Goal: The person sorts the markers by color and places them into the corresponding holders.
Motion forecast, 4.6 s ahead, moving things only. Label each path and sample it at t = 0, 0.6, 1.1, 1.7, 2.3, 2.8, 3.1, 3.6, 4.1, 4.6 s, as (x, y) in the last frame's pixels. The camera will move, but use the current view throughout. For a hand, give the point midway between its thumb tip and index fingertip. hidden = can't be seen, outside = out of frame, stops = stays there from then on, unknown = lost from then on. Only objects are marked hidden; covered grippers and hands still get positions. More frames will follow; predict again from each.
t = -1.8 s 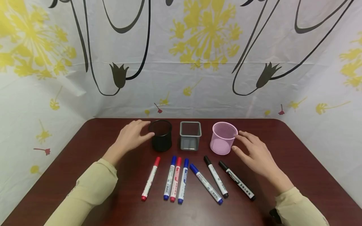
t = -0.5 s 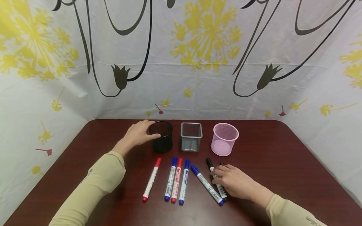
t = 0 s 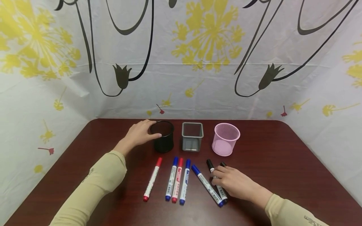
white marker with black cap: (217, 181) (217, 172) (217, 160) (205, 142) (193, 131) (187, 125) (184, 121) (179, 118) (174, 114) (172, 113)
right hand: (221, 183) (221, 173) (217, 163) (204, 142) (192, 130) (185, 123) (183, 119) (178, 115) (175, 112) (173, 111)

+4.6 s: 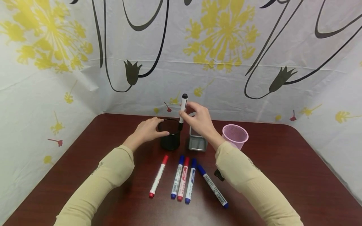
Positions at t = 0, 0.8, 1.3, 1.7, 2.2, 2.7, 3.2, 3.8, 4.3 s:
white marker with black cap: (183, 112) (178, 111) (173, 117) (172, 121) (171, 126) (172, 129) (172, 132) (171, 130) (169, 127)
right hand: (184, 110) (179, 109) (174, 115) (172, 118) (172, 123) (173, 126) (174, 127) (176, 125) (183, 124)

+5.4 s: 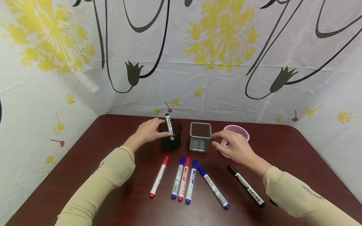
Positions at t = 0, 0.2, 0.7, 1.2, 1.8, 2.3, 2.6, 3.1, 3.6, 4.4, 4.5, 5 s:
white marker with black cap and black label: (246, 185) (246, 185) (246, 185) (246, 185) (246, 187) (244, 189) (244, 191) (241, 188) (237, 182) (229, 175) (228, 174) (224, 168)
right hand: (215, 141) (221, 145) (234, 160) (245, 175) (248, 186) (245, 189) (245, 189) (245, 186) (239, 182) (230, 176) (230, 176) (226, 171)

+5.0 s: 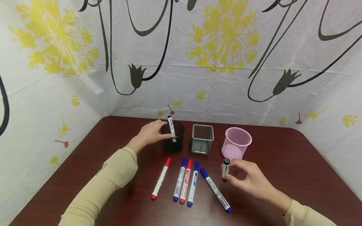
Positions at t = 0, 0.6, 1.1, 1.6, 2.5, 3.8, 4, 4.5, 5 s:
white marker with black cap and black label: (226, 170) (221, 160) (217, 154) (214, 146) (204, 134) (190, 118) (187, 115) (181, 111) (178, 109)
right hand: (228, 173) (224, 164) (220, 156) (216, 149) (206, 137) (192, 119) (188, 116) (182, 111) (179, 109)

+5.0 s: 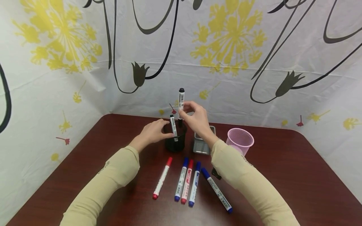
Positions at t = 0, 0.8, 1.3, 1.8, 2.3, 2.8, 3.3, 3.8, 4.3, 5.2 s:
white marker with black cap and black label: (181, 109) (176, 113) (175, 119) (174, 123) (177, 128) (180, 134) stops
left hand: (175, 129) (175, 129) (175, 129) (175, 130) (175, 130) (175, 129) (175, 129) (175, 129) (175, 129) (183, 152)
right hand: (183, 108) (178, 113) (176, 118) (176, 125) (179, 128) (180, 125) (185, 122) (199, 121) (215, 126) (215, 128)

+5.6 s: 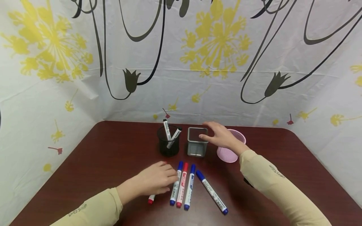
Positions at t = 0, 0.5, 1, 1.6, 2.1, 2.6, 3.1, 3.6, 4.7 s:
white marker with blue cap: (176, 183) (176, 183) (177, 183) (174, 186) (176, 188) (182, 190) (187, 187) (193, 178) (193, 158)
left hand: (178, 184) (180, 190) (180, 193) (180, 198) (184, 199) (191, 194) (197, 191) (201, 178) (200, 154)

